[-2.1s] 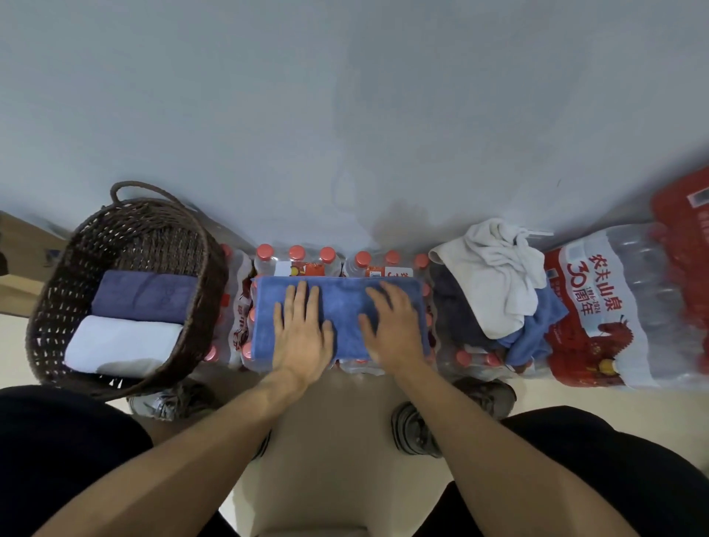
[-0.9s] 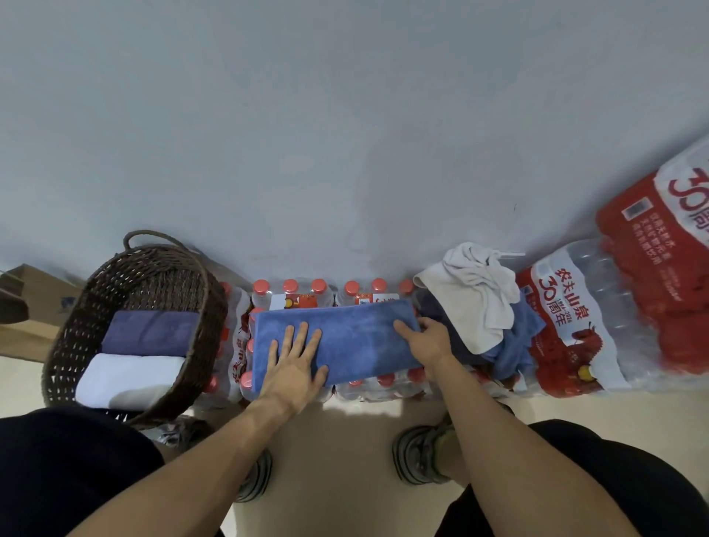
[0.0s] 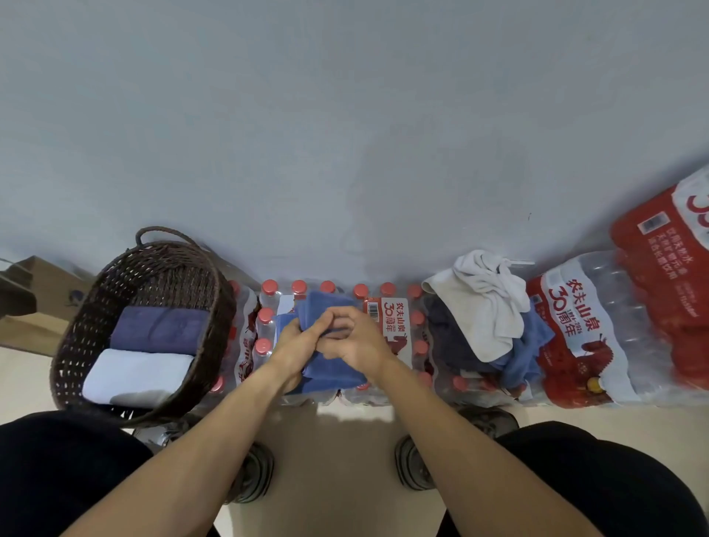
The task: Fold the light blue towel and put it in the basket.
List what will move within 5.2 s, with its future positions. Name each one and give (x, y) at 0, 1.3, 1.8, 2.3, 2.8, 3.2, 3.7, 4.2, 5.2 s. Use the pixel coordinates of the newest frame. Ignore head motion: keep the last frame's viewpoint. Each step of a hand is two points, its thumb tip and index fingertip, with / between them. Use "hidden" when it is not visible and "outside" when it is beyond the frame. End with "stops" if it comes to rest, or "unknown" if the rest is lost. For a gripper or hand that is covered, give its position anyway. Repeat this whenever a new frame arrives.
light blue folded towel: (323, 343) (316, 340) (320, 334) (340, 370) (389, 365) (388, 338) (386, 339) (386, 343) (382, 360)
left hand: (333, 314)/(334, 323) (305, 368)/(275, 353) (312, 355)/(298, 344) (345, 338)/(348, 325) (360, 321)/(358, 309) (378, 377)/(380, 353) (353, 370)/(372, 343) (356, 336)/(352, 329) (366, 355)/(349, 357)
right hand: (318, 346)/(319, 325) (305, 378)/(310, 346) (314, 373)/(324, 343) (359, 361)/(370, 343) (415, 329)/(413, 329) (406, 370)/(402, 349) (398, 392)/(399, 345) (413, 360)/(412, 359) (403, 341)/(411, 342)

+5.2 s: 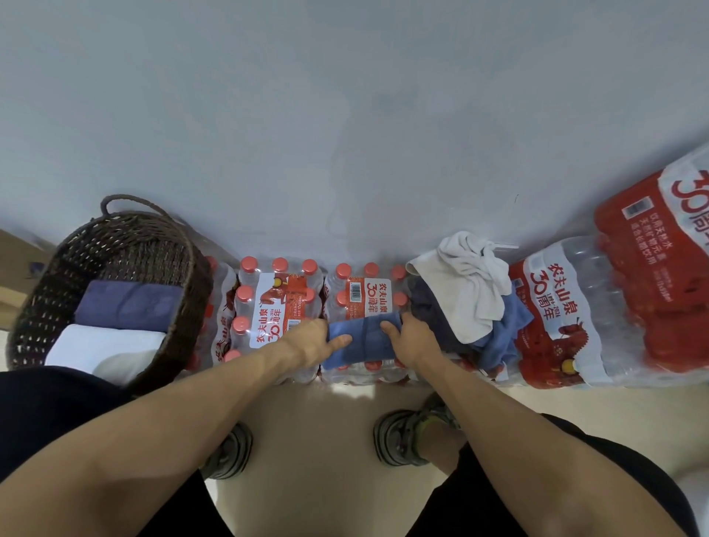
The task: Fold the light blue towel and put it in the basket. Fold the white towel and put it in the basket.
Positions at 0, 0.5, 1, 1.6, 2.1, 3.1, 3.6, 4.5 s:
light blue folded towel: (362, 340) (362, 338) (367, 334) (381, 322) (252, 306) (109, 247) (127, 258) (134, 260)
left hand: (347, 335)/(329, 337) (349, 329)/(328, 329) (352, 305)/(333, 312) (375, 314)/(385, 292) (251, 266)/(262, 254) (94, 268)/(71, 235) (110, 278)/(102, 244) (111, 256)/(107, 217)
right hand: (384, 322)/(393, 323) (387, 322)/(405, 324) (391, 331)/(403, 328) (351, 336)/(348, 285) (266, 334)/(262, 284) (150, 244)/(164, 241) (167, 246)/(178, 236) (187, 243)/(176, 230)

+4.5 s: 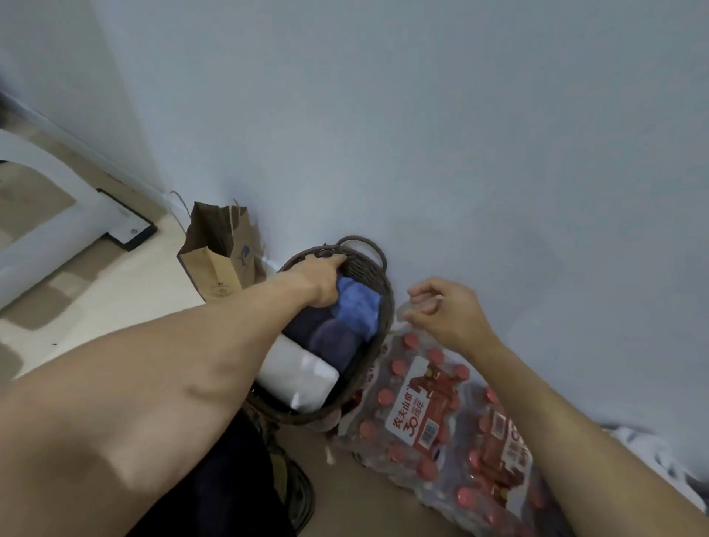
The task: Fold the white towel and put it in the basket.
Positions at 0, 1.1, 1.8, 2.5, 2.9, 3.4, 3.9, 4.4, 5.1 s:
white towel: (656, 460) (650, 499) (645, 486) (537, 431) (564, 470) (552, 459) (538, 430) (541, 490) (532, 449)
left hand: (336, 289)/(343, 253) outside/(656, 474) outside (529, 391)/(551, 376) (521, 404)/(505, 350) (642, 432)/(619, 416) (592, 334)/(571, 344) (706, 503)/(702, 476) (634, 411)/(617, 416)
right hand: (409, 316)/(409, 302) (689, 520)/(673, 507) outside (678, 416)/(648, 415) outside/(678, 431) (628, 451)/(602, 411) (626, 437)/(621, 459) (655, 428)/(639, 399) (595, 454)/(587, 444)

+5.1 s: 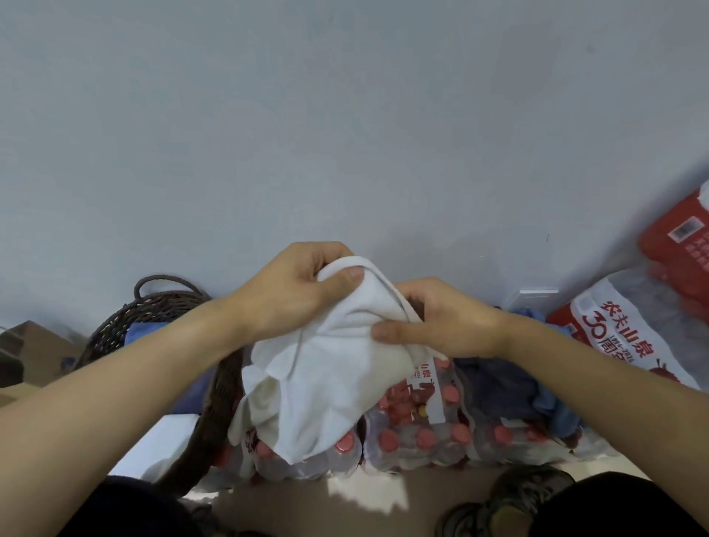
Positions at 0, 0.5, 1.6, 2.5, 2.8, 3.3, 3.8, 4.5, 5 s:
white towel: (330, 360) (314, 373) (372, 494) (368, 431) (371, 417) (369, 398) (365, 399) (364, 400) (364, 405)
left hand: (364, 271)/(364, 284) (291, 352)/(273, 351) (331, 428)/(315, 416) (323, 396)/(316, 387) (304, 359)/(302, 355) (311, 340)/(294, 355) (296, 323)/(282, 343) (314, 437)/(291, 436) (298, 416)/(290, 428)
right hand: (370, 327)/(368, 323) (363, 357)/(384, 343) (381, 513)/(388, 474) (402, 413)/(407, 404) (416, 364)/(425, 365) (424, 328)/(429, 333) (427, 338)/(433, 342) (398, 410)/(398, 367) (409, 419)/(403, 384)

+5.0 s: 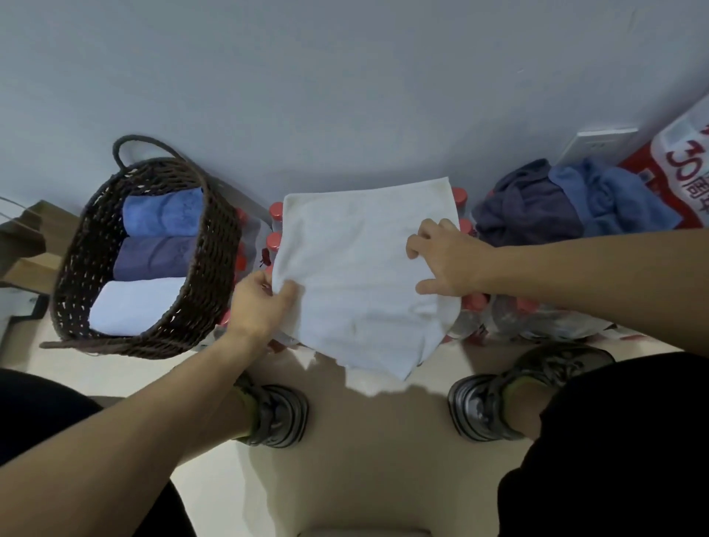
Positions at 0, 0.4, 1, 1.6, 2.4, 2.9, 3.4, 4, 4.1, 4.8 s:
left hand: (293, 280)/(284, 291) (283, 274)/(270, 265) (315, 222)/(297, 197) (352, 270)/(339, 232) (350, 270)/(341, 235) (353, 274)/(342, 234) (328, 235)/(312, 202) (314, 369)/(300, 365) (322, 369)/(302, 364) (344, 402)/(332, 412)
right hand: (415, 286)/(411, 252) (414, 287)/(411, 252) (410, 285)/(416, 235) (417, 264)/(448, 200) (441, 276)/(448, 278) (440, 272)/(443, 262) (393, 226)/(411, 193) (343, 307)/(342, 301) (340, 323)/(337, 322) (350, 323)/(326, 323)

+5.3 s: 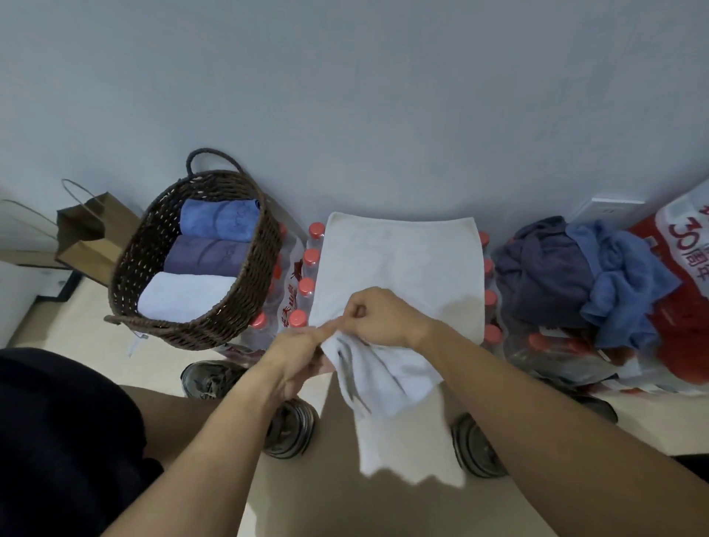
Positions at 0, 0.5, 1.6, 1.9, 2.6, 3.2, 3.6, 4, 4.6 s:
white towel: (397, 304) (396, 297) (389, 301) (385, 295) (390, 292) (394, 292) stops
left hand: (339, 325)/(339, 340) (344, 308)/(338, 318) (369, 292)/(366, 262) (357, 237)/(351, 257) (289, 228)/(296, 233) (317, 224)/(319, 225) (331, 223)/(324, 227) (334, 207)/(329, 209) (340, 214)/(342, 216)
right hand: (334, 321)/(346, 329) (358, 314)/(349, 305) (356, 241)/(357, 252) (348, 263)/(342, 251) (460, 284)/(454, 284) (467, 220)/(463, 214) (459, 238)/(464, 238) (470, 221)/(480, 243) (466, 219)/(465, 216)

